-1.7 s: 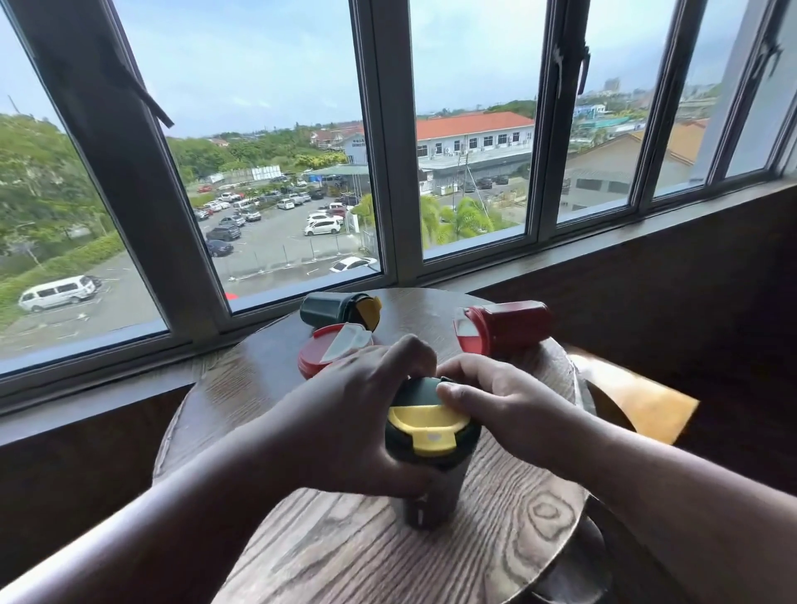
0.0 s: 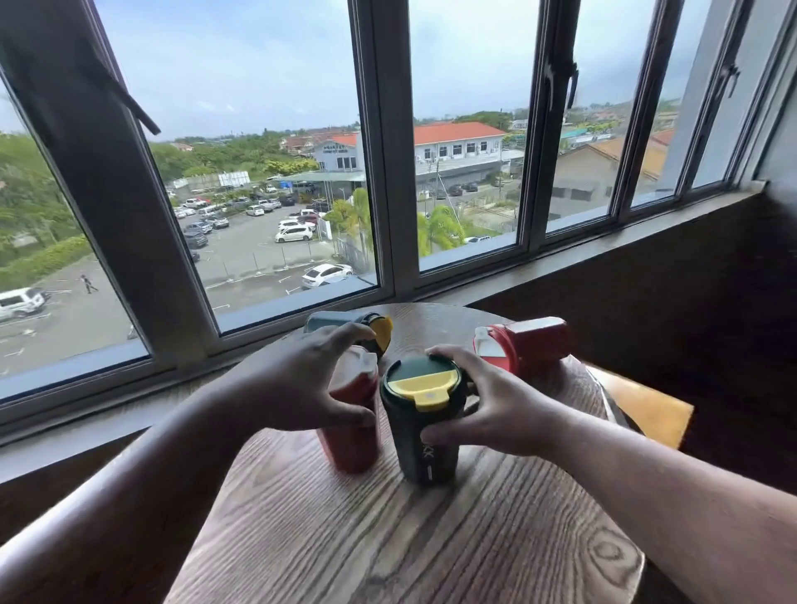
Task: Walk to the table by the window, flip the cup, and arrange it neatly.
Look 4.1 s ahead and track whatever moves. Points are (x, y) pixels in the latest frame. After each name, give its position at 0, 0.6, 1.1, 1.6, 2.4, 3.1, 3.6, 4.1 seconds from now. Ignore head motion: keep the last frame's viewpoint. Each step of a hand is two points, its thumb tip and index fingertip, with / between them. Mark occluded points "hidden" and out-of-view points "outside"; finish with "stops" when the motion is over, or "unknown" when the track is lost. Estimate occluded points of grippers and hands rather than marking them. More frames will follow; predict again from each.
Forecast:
red tumbler with white lid flap: (523, 345) (523, 345) (523, 345) (521, 346) (486, 362) (468, 366) stops
dark green tumbler with yellow lid flap: (349, 326) (349, 326) (349, 326) (349, 326) (349, 326) (349, 326) (349, 326) (360, 339)
right hand: (425, 437)/(425, 348) (461, 399)/(432, 377) (505, 350)/(484, 333) (546, 368)/(505, 331) (518, 343)/(476, 337) (453, 291)/(449, 313) (392, 319)/(381, 311) (384, 324)/(373, 314)

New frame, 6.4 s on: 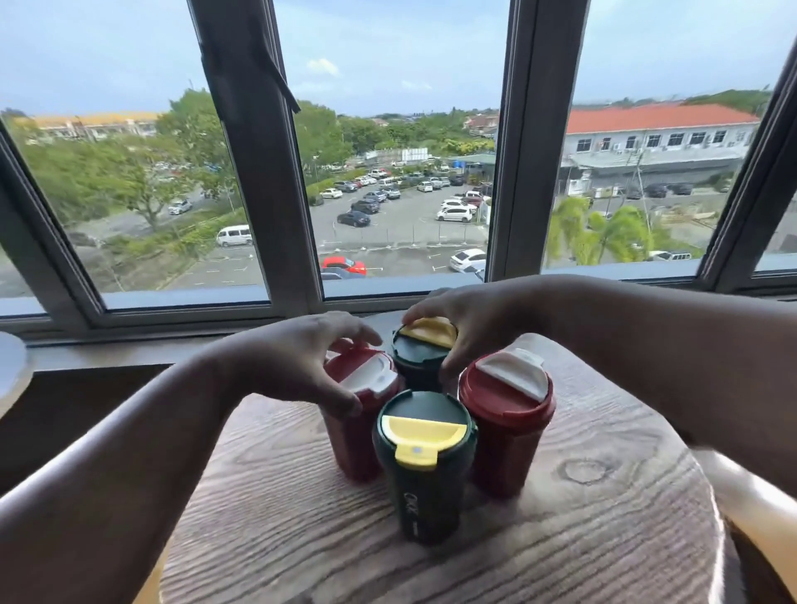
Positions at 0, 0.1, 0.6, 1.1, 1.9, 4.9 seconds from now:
dark green tumbler with yellow lid flap: (426, 463) (426, 463) (426, 463) (426, 463) (423, 468) (435, 484)
red tumbler with white lid flap: (359, 413) (356, 415) (358, 417) (354, 425) (360, 423) (357, 438)
red tumbler with white lid flap: (504, 421) (504, 421) (504, 421) (504, 421) hidden (505, 437)
left hand: (359, 414)/(385, 350) (362, 408)/(383, 355) (369, 419)/(376, 361) (351, 430)/(381, 341) (368, 437)/(377, 340) (380, 450)/(386, 341)
right hand: (429, 376)/(410, 332) (424, 368)/(409, 328) (416, 364)/(408, 325) (433, 358)/(431, 315) (387, 506)/(402, 375) (471, 446)/(455, 395)

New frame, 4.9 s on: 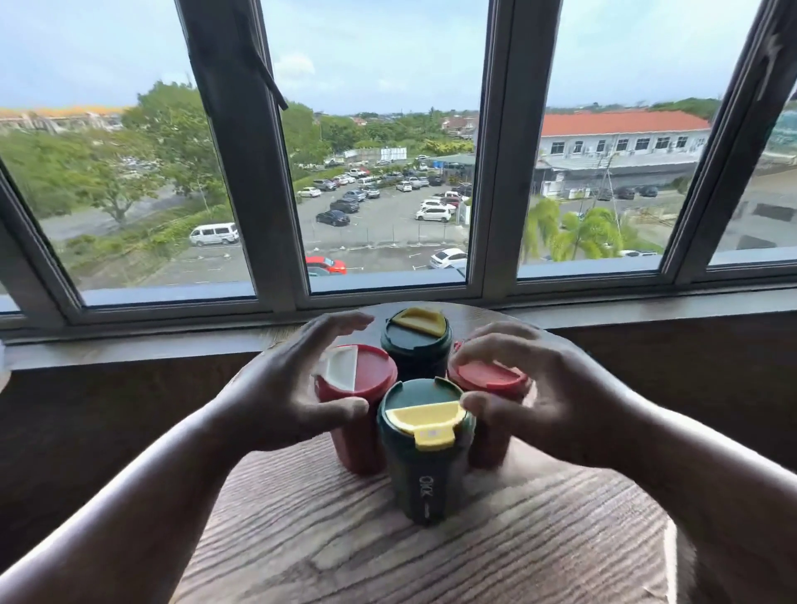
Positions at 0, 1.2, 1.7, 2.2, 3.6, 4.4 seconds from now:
left hand: (379, 417)/(382, 321) (371, 417)/(371, 337) (382, 422)/(366, 326) (378, 423)/(368, 326) (431, 328)/(429, 304) (385, 353)/(378, 323)
right hand: (462, 406)/(446, 366) (527, 410)/(462, 344) (489, 410)/(458, 334) (480, 414)/(452, 340) (434, 329)/(433, 326) (468, 358)/(466, 321)

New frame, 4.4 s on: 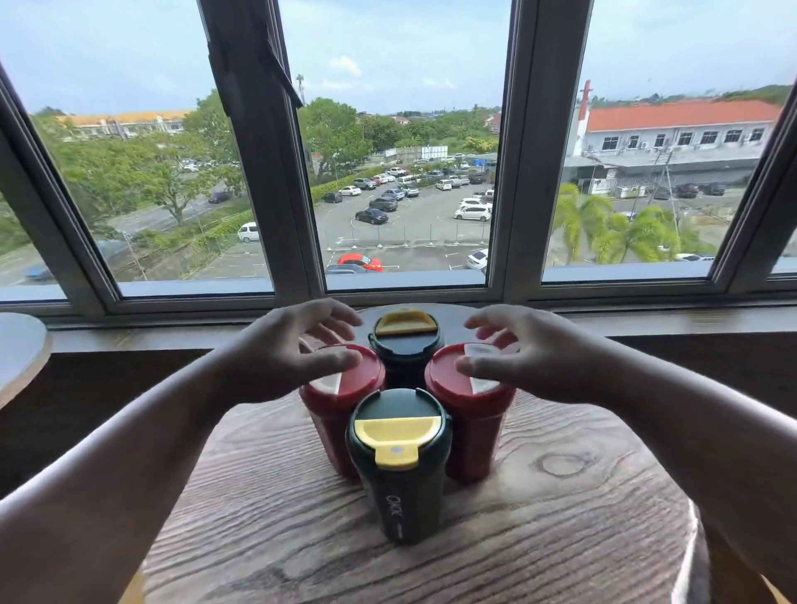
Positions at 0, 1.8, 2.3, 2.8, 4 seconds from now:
left hand: (360, 359)/(363, 327) (378, 357)/(386, 319) (336, 402)/(349, 336) (402, 515)/(427, 379) (380, 465)/(393, 362)
right hand: (450, 370)/(459, 328) (475, 387)/(466, 316) (470, 408)/(467, 335) (472, 407)/(468, 333) (453, 398)/(462, 332)

